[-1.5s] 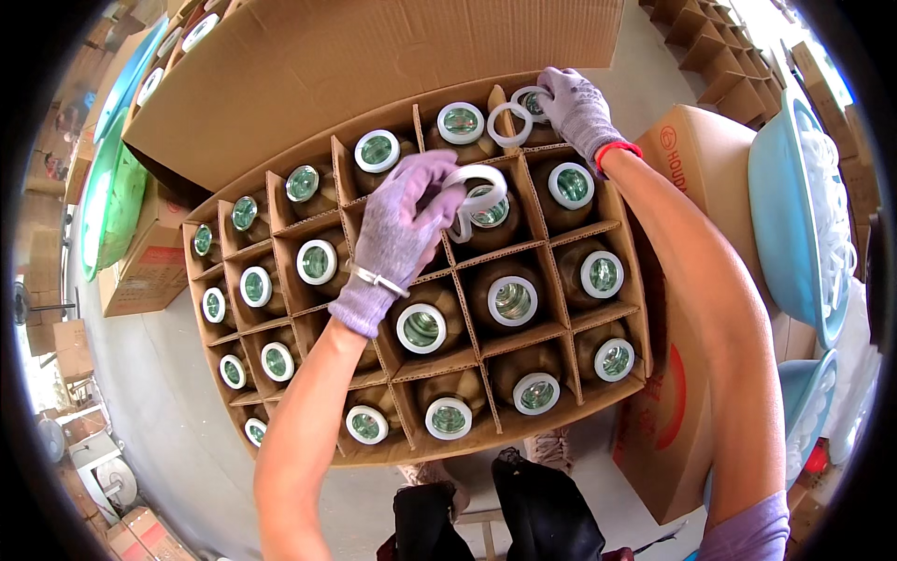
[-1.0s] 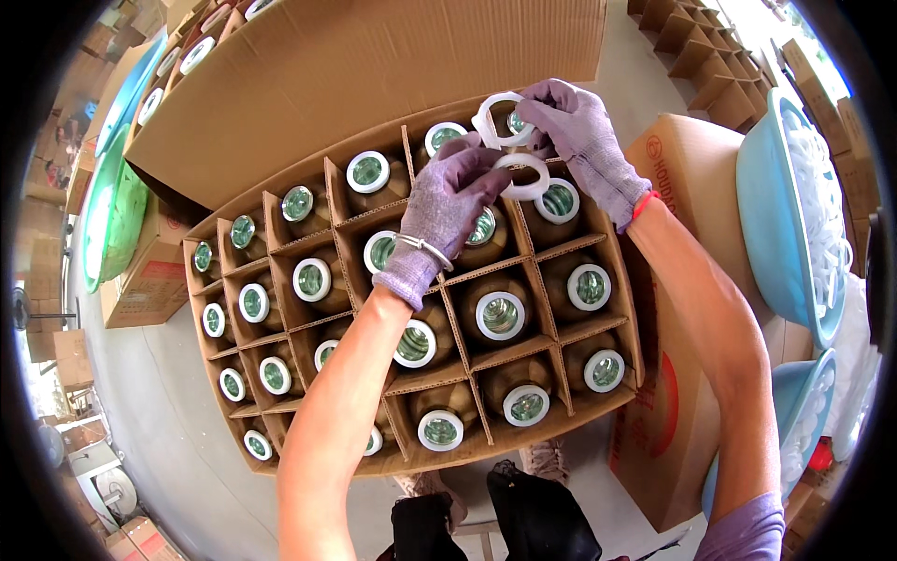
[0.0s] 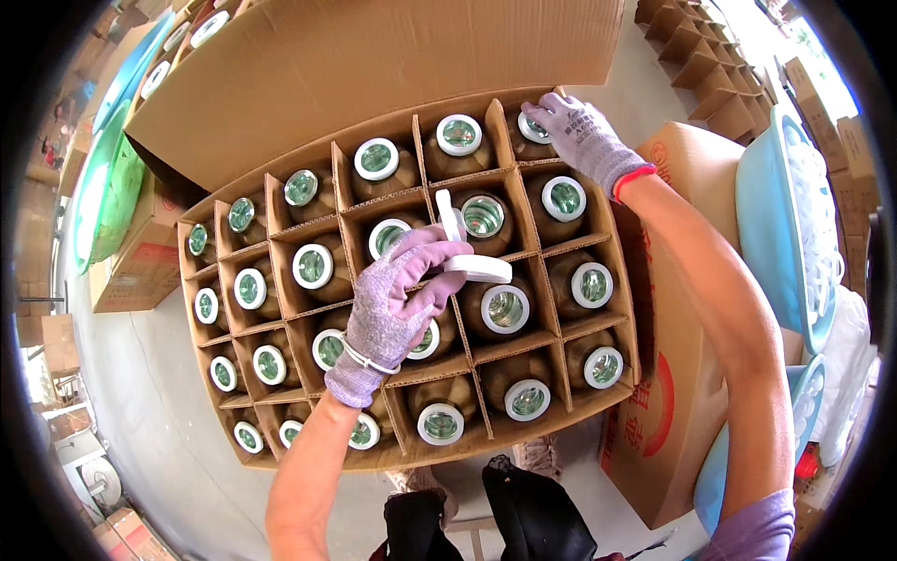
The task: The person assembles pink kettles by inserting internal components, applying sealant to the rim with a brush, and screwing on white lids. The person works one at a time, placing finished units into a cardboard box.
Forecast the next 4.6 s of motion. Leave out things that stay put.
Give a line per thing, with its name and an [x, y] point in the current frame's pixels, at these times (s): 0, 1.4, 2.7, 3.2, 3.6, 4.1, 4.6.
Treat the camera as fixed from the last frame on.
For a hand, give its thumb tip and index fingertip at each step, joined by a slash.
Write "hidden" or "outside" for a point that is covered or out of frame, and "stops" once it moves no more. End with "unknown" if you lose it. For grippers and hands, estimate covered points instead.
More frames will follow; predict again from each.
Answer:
white plastic ring: [447, 216] [306, 185] [294, 192] stops
white plastic ring: [478, 268] [280, 322] hidden [158, 264] [206, 235] [203, 242] [195, 245]
white plastic ring: hidden hidden hidden [318, 547] [322, 526] [249, 213] [237, 220]
left hand: [462, 279]/[466, 253] [262, 341]/[285, 326] [307, 480]/[338, 475] [167, 276]/[162, 274] [209, 254]/[207, 239] [209, 264]/[200, 245] [259, 255]/[244, 230]
right hand: [549, 126]/[529, 104] [327, 194]/[324, 191] [203, 533]/[198, 507] [283, 526]/[261, 499] [311, 536]/[301, 515] [266, 216]/[264, 206] [277, 174]/[267, 155]

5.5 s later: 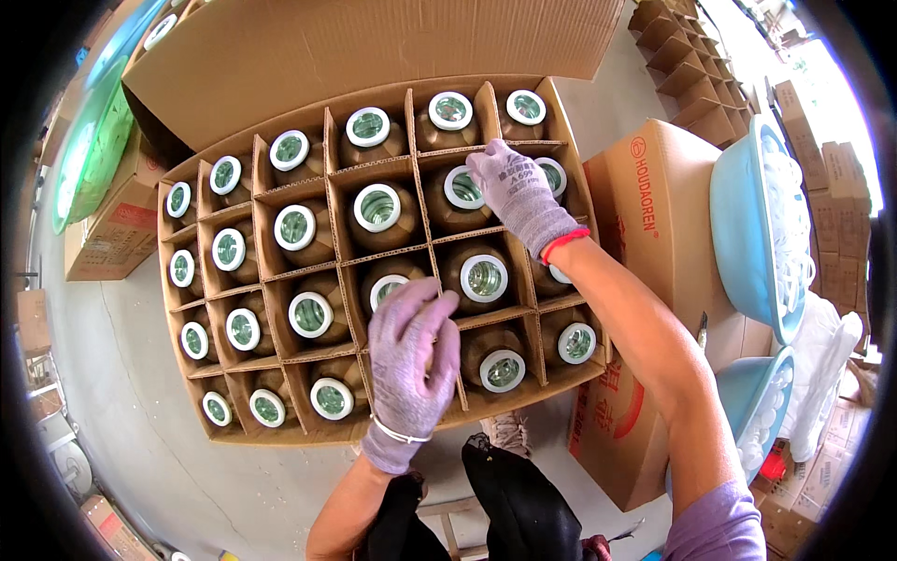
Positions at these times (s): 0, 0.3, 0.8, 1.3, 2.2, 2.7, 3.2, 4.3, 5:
white plastic ring: [467, 187] [462, 188] [487, 203] stops
yellow utility knife: [702, 334] [702, 334] [702, 334] [653, 363] [747, 512] hidden hidden hidden [615, 409]
blue basin of white caps: [754, 418] [754, 418] [754, 418] [754, 418] [754, 418] [719, 411] [713, 433] [745, 393] [249, 205]
left hand: [447, 330]/[450, 302] [448, 353]/[448, 312] [434, 333]/[405, 286] [536, 444]/[529, 398] [617, 522]/[634, 487] [699, 456]/[685, 437] [682, 467]/[670, 455] [590, 520]/[611, 520] [235, 348]/[252, 304]
right hand: [474, 173]/[474, 163] [462, 202]/[454, 163] [473, 297]/[486, 250] [634, 359]/[641, 349] [732, 501]/[749, 484] [712, 490]/[700, 496] [696, 505]/[683, 485] [768, 483]/[736, 454] [598, 386]/[595, 359]

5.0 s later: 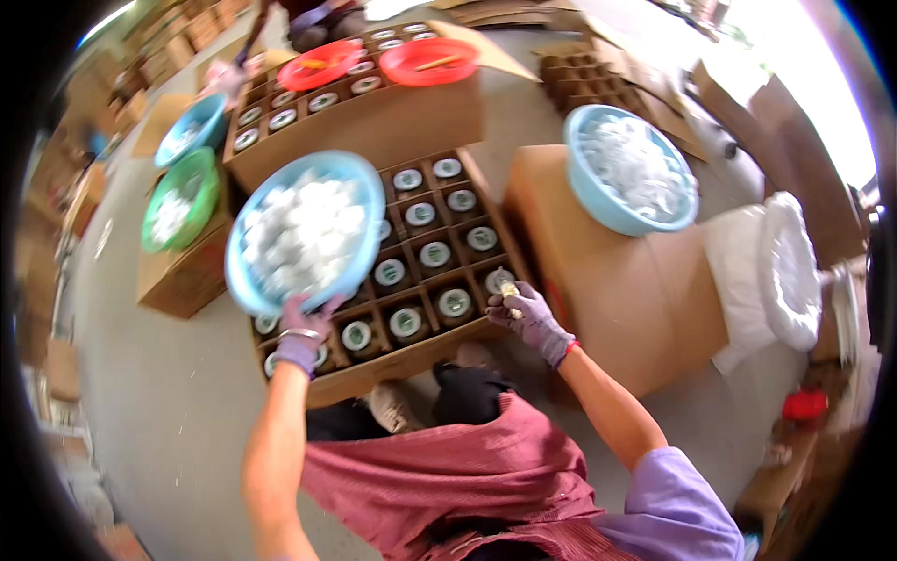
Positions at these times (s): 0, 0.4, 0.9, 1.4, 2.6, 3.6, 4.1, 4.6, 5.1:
yellow utility knife: [510, 296] [645, 247] hidden hidden [660, 372] [656, 291] [676, 381] [665, 415] [611, 396]
blue basin of white rings: [631, 170] [638, 171] [659, 287] [672, 481] [631, 475] stops
cardboard box of pink kettles: [617, 273] [617, 273] [617, 273] [617, 273] [617, 273] [619, 274] [624, 272] [659, 294] [628, 297]
left hand: [299, 296]/[308, 284] [313, 273]/[347, 288] [476, 270]/[484, 257] [641, 444]/[633, 445] [575, 351]/[564, 330] [590, 389]/[583, 348] [591, 390]/[581, 348] [587, 332]/[576, 316] [548, 336]/[540, 321]
right hand: [502, 292]/[501, 282] [657, 220]/[650, 229] [691, 348]/[685, 344] [682, 515]/[686, 504] [673, 362]/[665, 366] [660, 295]/[660, 292] [672, 382]/[672, 377] [647, 408]/[659, 402] [610, 411]/[614, 397]

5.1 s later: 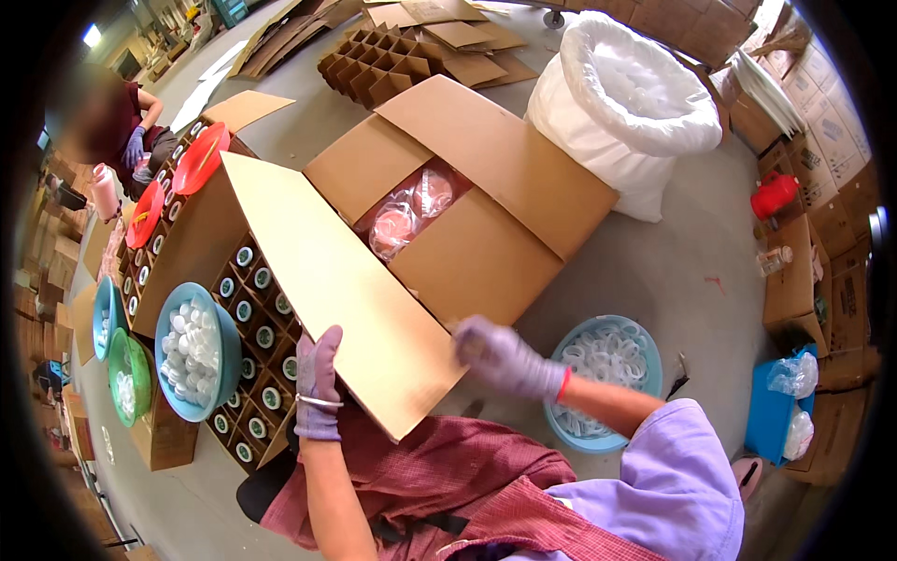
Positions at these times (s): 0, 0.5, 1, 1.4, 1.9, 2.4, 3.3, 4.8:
yellow utility knife: [460, 338] [528, 265] [571, 215] hidden hidden hidden hidden hidden
cardboard box of pink kettles: [442, 231] [445, 208] [450, 203] [457, 209] [470, 201] [470, 196] [484, 213] [474, 254]
large white sack: [624, 109] [624, 109] [624, 109] [624, 109] [621, 104] [612, 95] [624, 101] [624, 101]
left hand: [334, 326]/[340, 313] [409, 323]/[396, 307] [431, 327]/[455, 327] [426, 329]/[427, 343] [418, 327]/[401, 325] [418, 343]/[398, 352] [429, 338]/[439, 327] [221, 126]/[294, 140]
right hand: [470, 352]/[463, 337] [589, 190]/[589, 167] [575, 232]/[577, 220] [564, 219]/[561, 208] [608, 149]/[615, 137] [617, 130]/[618, 117] [629, 201]/[635, 200] [607, 145]/[607, 142]

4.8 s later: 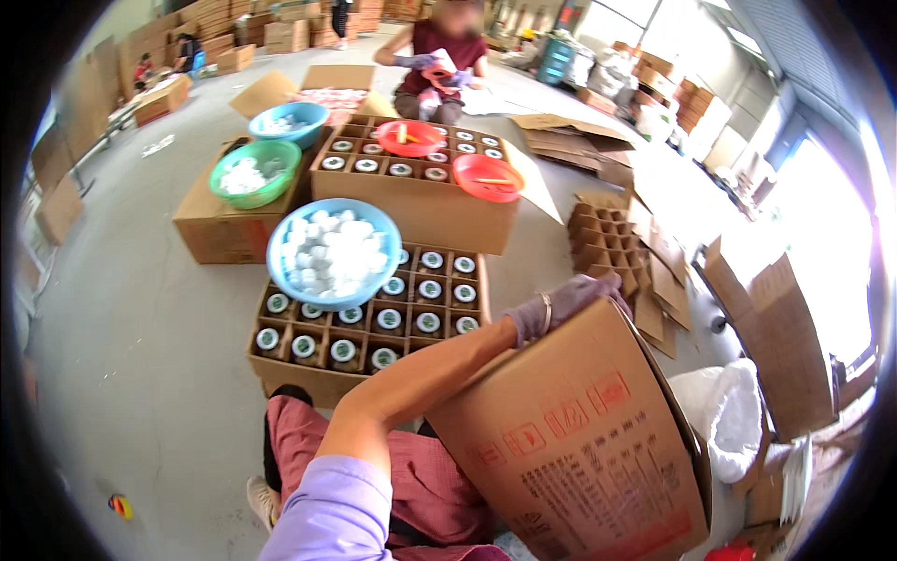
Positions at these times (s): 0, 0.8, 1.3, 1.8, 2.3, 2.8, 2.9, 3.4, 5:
yellow utility knife: hidden hidden hidden hidden hidden [253, 533] [248, 515] hidden hidden
cardboard box of pink kettles: [575, 435] [279, 474] [195, 503] [194, 484] [201, 479] [170, 463] [177, 469] [177, 473] [162, 446]
left hand: [616, 275]/[619, 318] outside/[136, 510] outside unknown
right hand: [682, 444]/[681, 442] [526, 466]/[519, 441] [156, 365]/[150, 357] [255, 358]/[237, 359] [291, 441]/[281, 434] [232, 521]/[228, 521] [228, 496]/[224, 497] [230, 403]/[216, 398] [214, 402]/[205, 404]

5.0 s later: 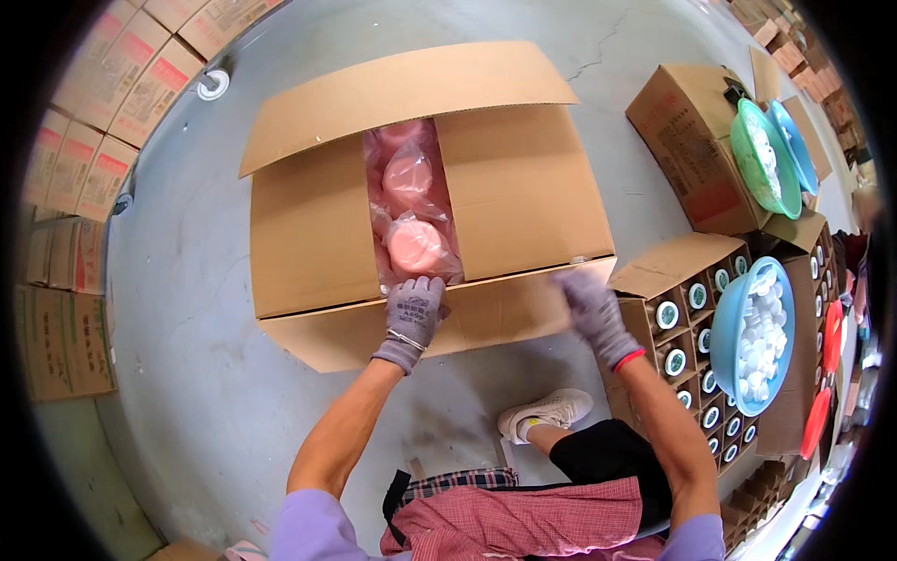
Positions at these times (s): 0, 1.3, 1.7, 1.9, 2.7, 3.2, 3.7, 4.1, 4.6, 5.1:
cardboard box of pink kettles: [423, 217] [411, 206] [411, 224] [428, 234] [562, 216] [498, 228] [540, 221] [536, 226] [528, 222] [519, 220]
left hand: [445, 311]/[437, 290] [307, 318]/[284, 313] [289, 316]/[285, 316] [277, 278]/[272, 276] [560, 270]/[563, 247] [301, 389]/[287, 397] [372, 376]/[362, 370] [370, 367]/[361, 359] [344, 348]/[335, 338] [373, 353]/[363, 339]
right hand: [568, 293]/[556, 279] [639, 111]/[628, 87] [579, 197]/[572, 193] [582, 289]/[576, 284] [574, 342]/[559, 326] [676, 276]/[666, 251] [757, 152]/[764, 134] [746, 156]/[761, 139] [694, 200]/[697, 191] [664, 202]/[657, 197]

